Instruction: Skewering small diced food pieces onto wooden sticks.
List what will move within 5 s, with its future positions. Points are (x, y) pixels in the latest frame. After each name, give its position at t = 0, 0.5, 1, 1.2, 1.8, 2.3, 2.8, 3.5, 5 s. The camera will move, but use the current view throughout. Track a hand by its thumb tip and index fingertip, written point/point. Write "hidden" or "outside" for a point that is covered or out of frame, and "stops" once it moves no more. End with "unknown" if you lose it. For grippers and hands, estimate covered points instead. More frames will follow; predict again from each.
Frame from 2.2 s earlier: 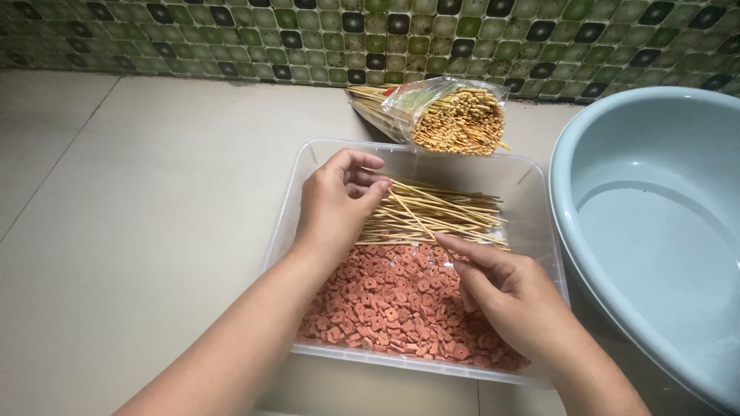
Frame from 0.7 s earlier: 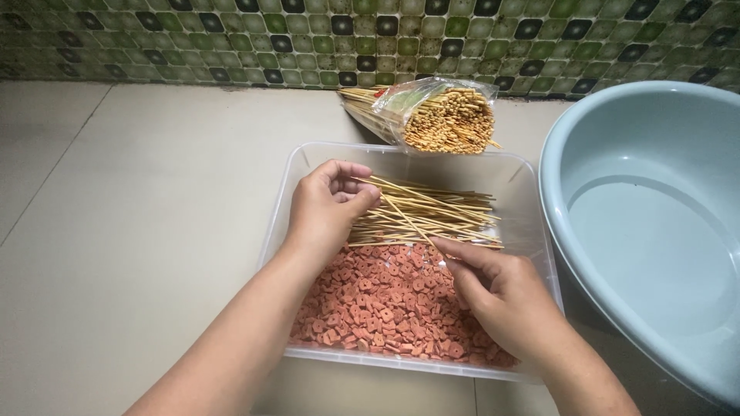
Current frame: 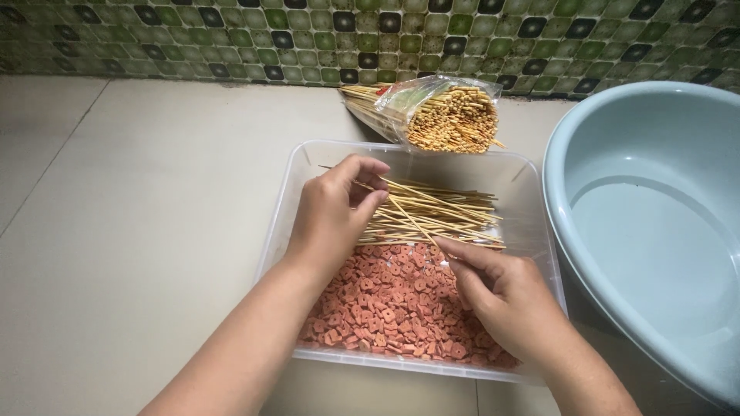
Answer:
left hand: (386, 195)/(388, 174) (385, 201)/(391, 180) (389, 202)/(393, 182) (388, 198)/(392, 182) (388, 200)/(394, 184) (390, 201)/(394, 183) (386, 199)/(392, 180) (387, 201)/(392, 183) (419, 179)/(394, 165)
right hand: (462, 271)/(432, 244) (462, 272)/(432, 244) (463, 273)/(432, 243) (463, 274)/(431, 243) (461, 274)/(431, 245) (462, 274)/(430, 246) (463, 274)/(432, 245) (462, 275)/(432, 247) (457, 265)/(449, 226)

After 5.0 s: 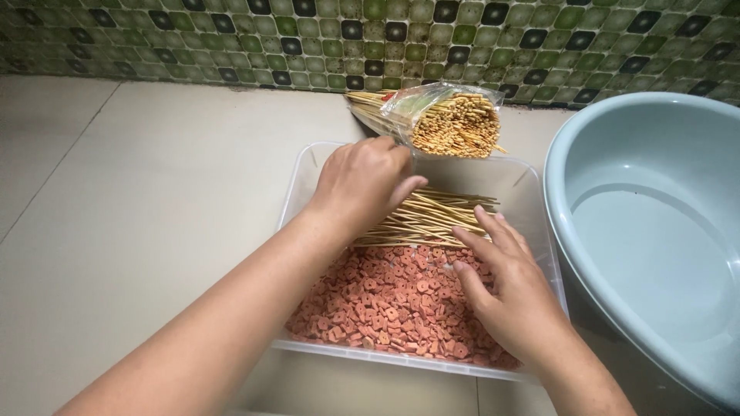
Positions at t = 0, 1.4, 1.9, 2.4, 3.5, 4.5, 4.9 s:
left hand: (423, 183)/(399, 169) (425, 135)/(418, 146) (428, 132)/(423, 144) (425, 131)/(424, 148) (477, 129)/(477, 125) (394, 156)/(413, 158) (442, 284)/(431, 286)
right hand: (459, 266)/(452, 228) (454, 267)/(446, 240) (454, 269)/(444, 242) (455, 270)/(444, 242) (456, 270)/(442, 247) (463, 259)/(445, 233) (469, 259)/(455, 236)

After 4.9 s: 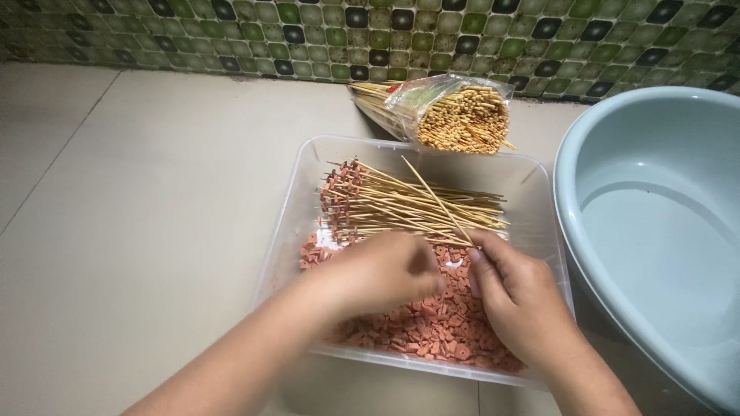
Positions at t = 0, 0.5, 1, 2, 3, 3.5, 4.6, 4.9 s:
wooden skewer: (439, 203) (433, 207) (431, 208) (427, 209) (425, 212) (426, 211) (419, 213) (420, 219)
small pink food piece: hidden hidden hidden hidden hidden (448, 328) (386, 178) (390, 187)
left hand: (446, 285)/(434, 286) (426, 354)/(407, 314) (419, 339)/(409, 311) (395, 320)/(422, 315) (417, 357)/(422, 333) (444, 341)/(446, 324) (388, 182)/(388, 168) (392, 189)/(392, 177)
right hand: (474, 258)/(460, 235) (470, 260)/(456, 239) (469, 261)/(457, 244) (468, 262)/(455, 242) (465, 263)/(451, 242) (468, 264)/(453, 240) (472, 274)/(439, 229) (471, 276)/(438, 233)

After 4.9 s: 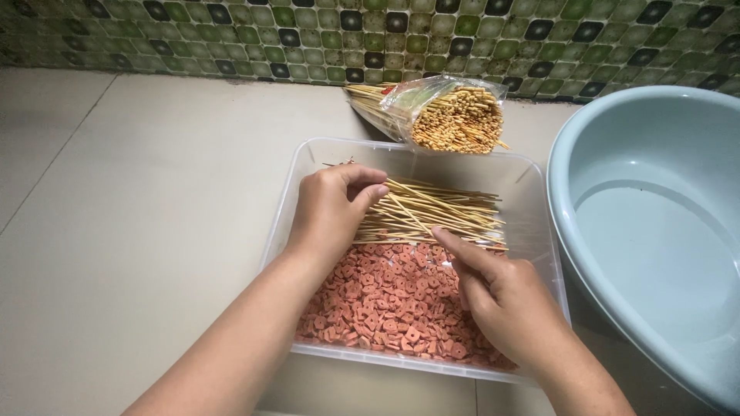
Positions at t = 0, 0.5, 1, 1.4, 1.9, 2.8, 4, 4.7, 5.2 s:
wooden skewer: (415, 218) (418, 222) (417, 220) (423, 220) (426, 219) (428, 240) hidden hidden hidden
left hand: (387, 189)/(386, 177) (398, 197)/(396, 193) (393, 191)/(397, 187) (397, 196)/(405, 188) (401, 199)/(407, 185) (422, 244)/(424, 229) (400, 179)/(399, 187) (430, 133)/(422, 144) (436, 127)/(427, 138)
right hand: (466, 274)/(432, 232) (470, 276)/(434, 234) (466, 274)/(436, 234) (471, 272)/(441, 236) (469, 271)/(446, 237) (462, 275)/(436, 245) (462, 260)/(454, 229) (461, 262)/(451, 229) (459, 261)/(449, 234)

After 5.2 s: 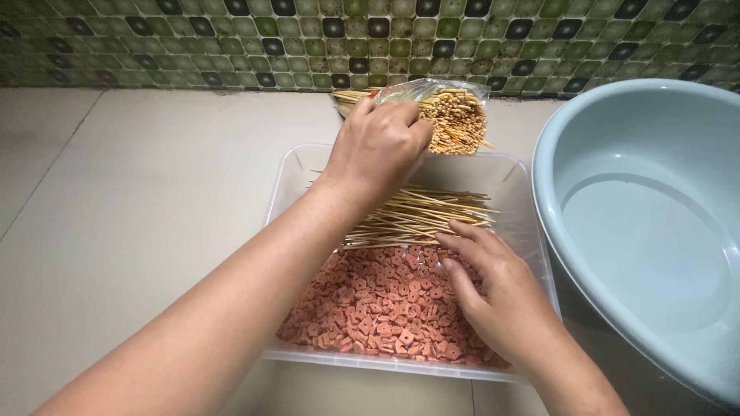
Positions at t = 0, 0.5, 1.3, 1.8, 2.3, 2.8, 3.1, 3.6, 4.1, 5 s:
wooden skewer: hidden hidden hidden hidden (486, 182) (549, 224) (508, 224) (461, 207) (428, 194) (392, 233)
left hand: (418, 131)/(410, 143) (413, 133)/(412, 143) (424, 154)/(415, 140) (419, 133)/(421, 143) (490, 191)/(484, 183) (577, 387)/(554, 361) (514, 405)/(538, 396) (496, 376)/(495, 378) (423, 342)/(403, 305) (395, 338)/(397, 337)
right hand: (446, 263)/(437, 237) (448, 265)/(433, 242) (447, 267)/(434, 245) (446, 268)/(433, 246) (456, 263)/(433, 240) (487, 244)/(456, 217) (475, 243)/(451, 227) (468, 247)/(444, 232) (461, 246)/(437, 229) (446, 271)/(427, 252)

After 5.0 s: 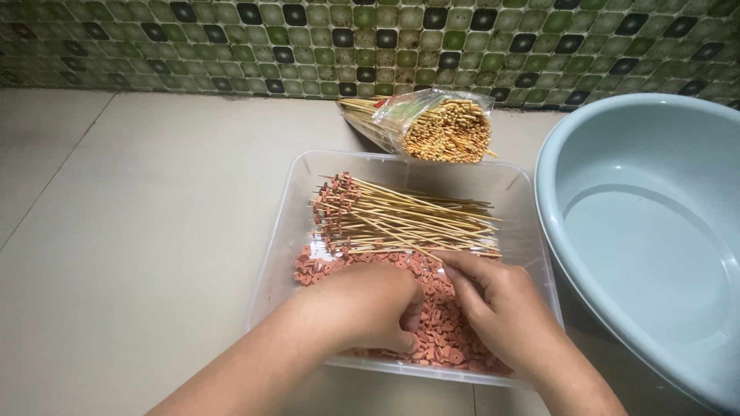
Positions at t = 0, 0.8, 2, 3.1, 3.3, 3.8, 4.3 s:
wooden skewer: (399, 237) (400, 236) (411, 220) (415, 222) (417, 223) (414, 231) (437, 258)
small pink food piece: hidden (442, 361) (379, 188) (384, 187) hidden hidden hidden
left hand: (401, 340)/(403, 339) (430, 358)/(436, 361) (375, 188)/(381, 178) (385, 191)/(385, 179) (389, 197)/(393, 184) (391, 196)/(393, 179) (445, 254)/(428, 249)
right hand: (452, 275)/(433, 257) (453, 276)/(437, 255) (463, 276)/(432, 236) (463, 276)/(435, 242) (462, 275)/(436, 241) (457, 277)/(433, 248) (449, 276)/(433, 256)

